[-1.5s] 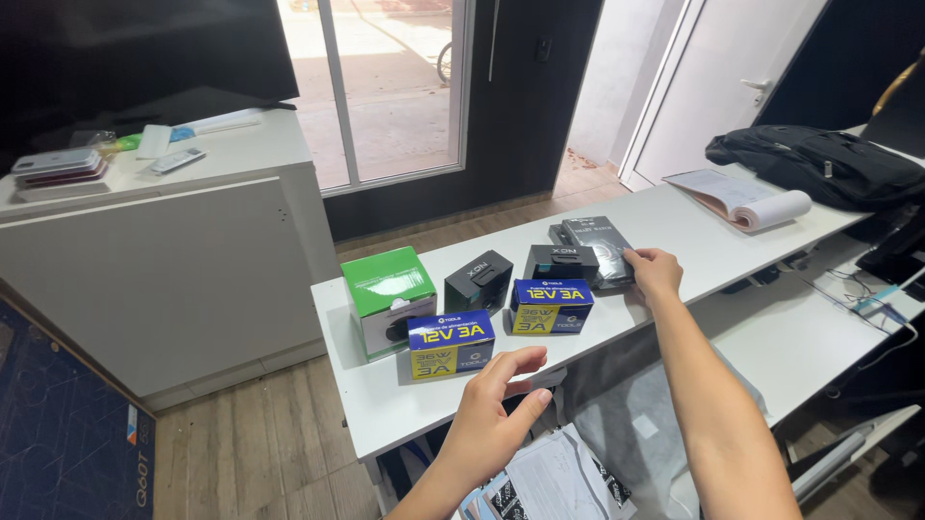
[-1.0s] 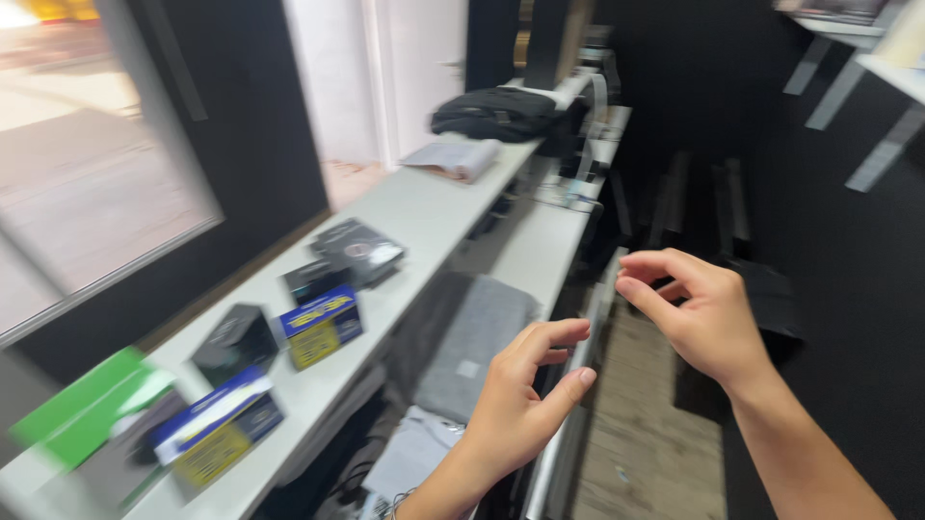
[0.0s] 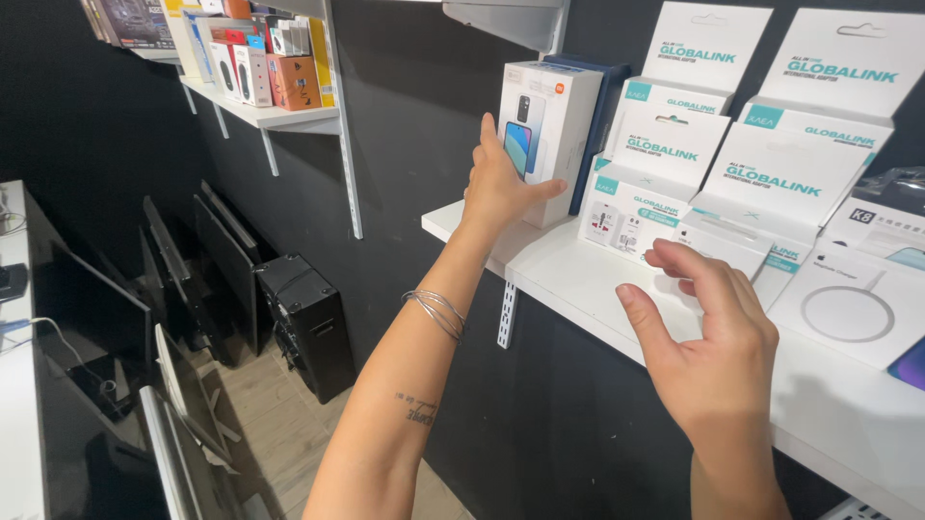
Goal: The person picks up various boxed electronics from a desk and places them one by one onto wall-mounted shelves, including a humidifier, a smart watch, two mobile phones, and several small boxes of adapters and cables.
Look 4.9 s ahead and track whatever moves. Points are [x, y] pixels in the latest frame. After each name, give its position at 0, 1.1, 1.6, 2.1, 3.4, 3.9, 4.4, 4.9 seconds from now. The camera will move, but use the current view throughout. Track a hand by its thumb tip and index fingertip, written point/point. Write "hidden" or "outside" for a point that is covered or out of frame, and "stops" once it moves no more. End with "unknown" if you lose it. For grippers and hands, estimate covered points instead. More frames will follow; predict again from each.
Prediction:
white Redmi phone box: [546, 142] [368, 314] [41, 454] [10, 345] outside outside outside hidden
left hand: [566, 188]/[483, 118] [408, 448]/[271, 332] outside [129, 433]/outside outside unknown
right hand: [630, 288]/[660, 249] [421, 342]/[419, 237] [142, 421]/[105, 363] [87, 320]/[20, 287] outside outside outside [242, 283]/[228, 277]

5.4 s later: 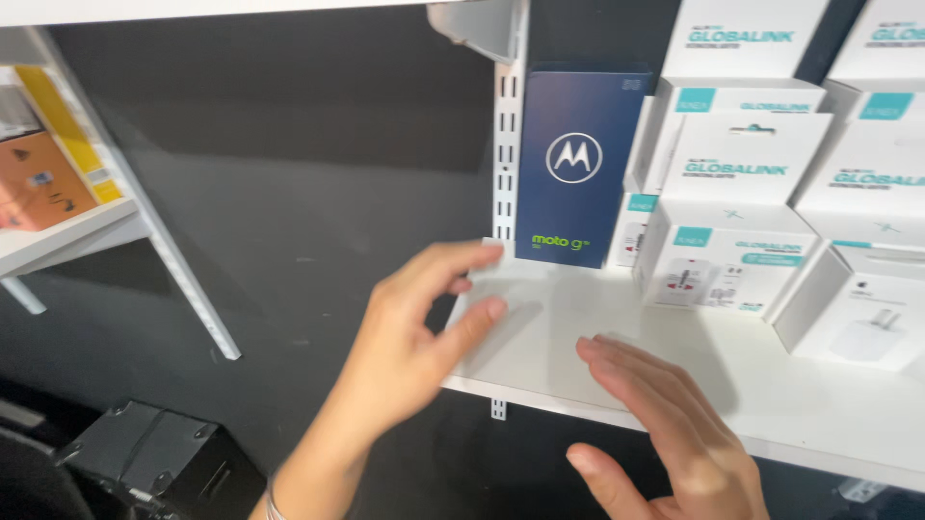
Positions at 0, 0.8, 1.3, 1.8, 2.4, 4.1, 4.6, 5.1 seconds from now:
dark blue Motorola phone box: [577, 168] [554, 164] [553, 164] [555, 167] [310, 391] hidden hidden hidden
left hand: [496, 302]/[499, 257] [525, 181]/[504, 134] [529, 187]/[503, 134] [532, 220]/[506, 144] outside/[184, 391] unknown
right hand: [571, 441]/[591, 359] [619, 208]/[631, 104] [598, 158]/[609, 69] [603, 188]/[614, 109] [383, 498]/[392, 335] unknown

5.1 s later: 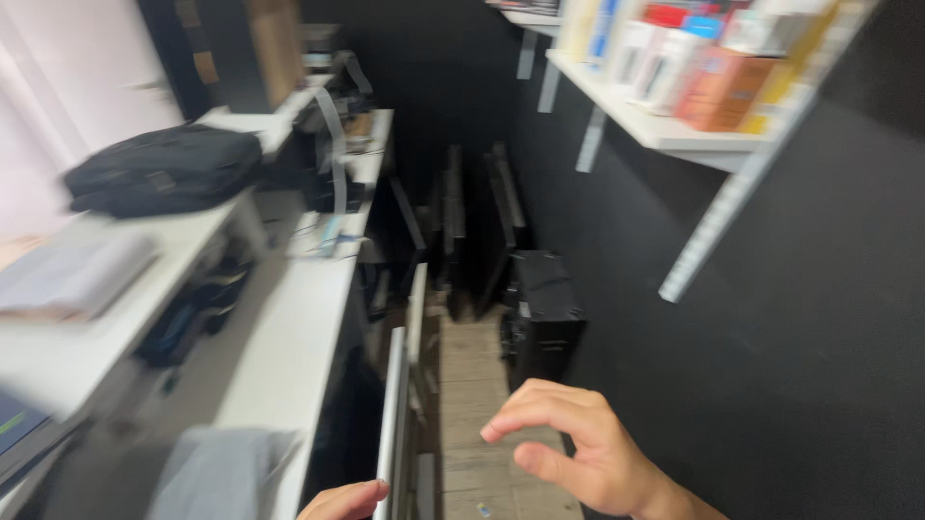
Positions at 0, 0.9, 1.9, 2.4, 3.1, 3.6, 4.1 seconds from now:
white Globalink adaptor box: hidden hidden hidden hidden hidden outside [131, 371]

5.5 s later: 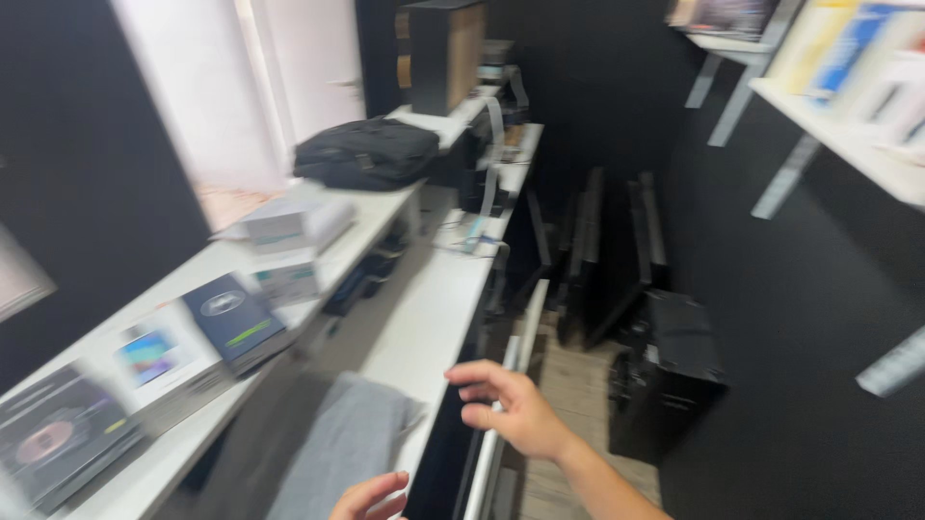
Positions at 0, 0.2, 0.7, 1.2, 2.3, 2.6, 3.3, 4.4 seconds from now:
white Globalink adaptor box: hidden hidden hidden hidden hidden hidden [868, 389] [275, 262]
right hand: [465, 403]/[456, 367] outside/[678, 494] unknown

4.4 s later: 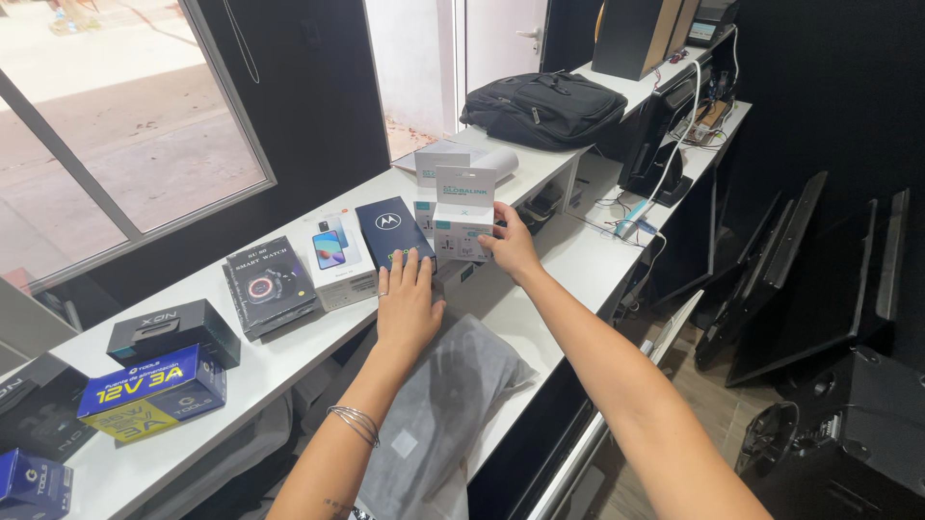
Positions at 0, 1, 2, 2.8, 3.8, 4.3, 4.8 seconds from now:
white Globalink adaptor box: [464, 215] [411, 195] stops
left hand: [440, 304]/[425, 261] [527, 324]/[519, 270] unknown
right hand: [475, 238]/[489, 201] [534, 274]/[553, 234] unknown

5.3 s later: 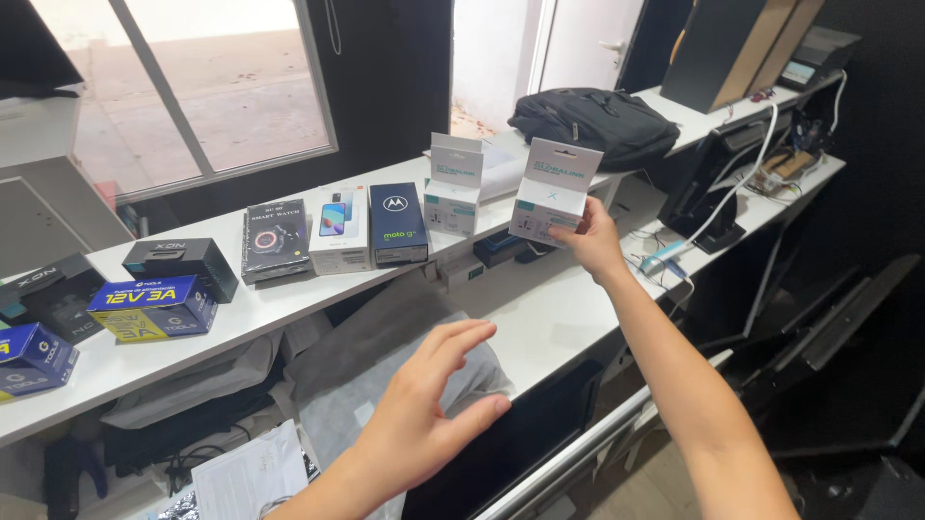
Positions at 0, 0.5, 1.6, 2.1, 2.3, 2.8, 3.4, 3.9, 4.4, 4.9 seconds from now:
white Globalink adaptor box: [554, 194] [508, 175] hidden hidden hidden hidden hidden hidden hidden hidden
left hand: [501, 400]/[494, 331] [527, 376]/[516, 327] outside unknown
right hand: [551, 232]/[567, 200] [511, 201]/[515, 180] outside unknown

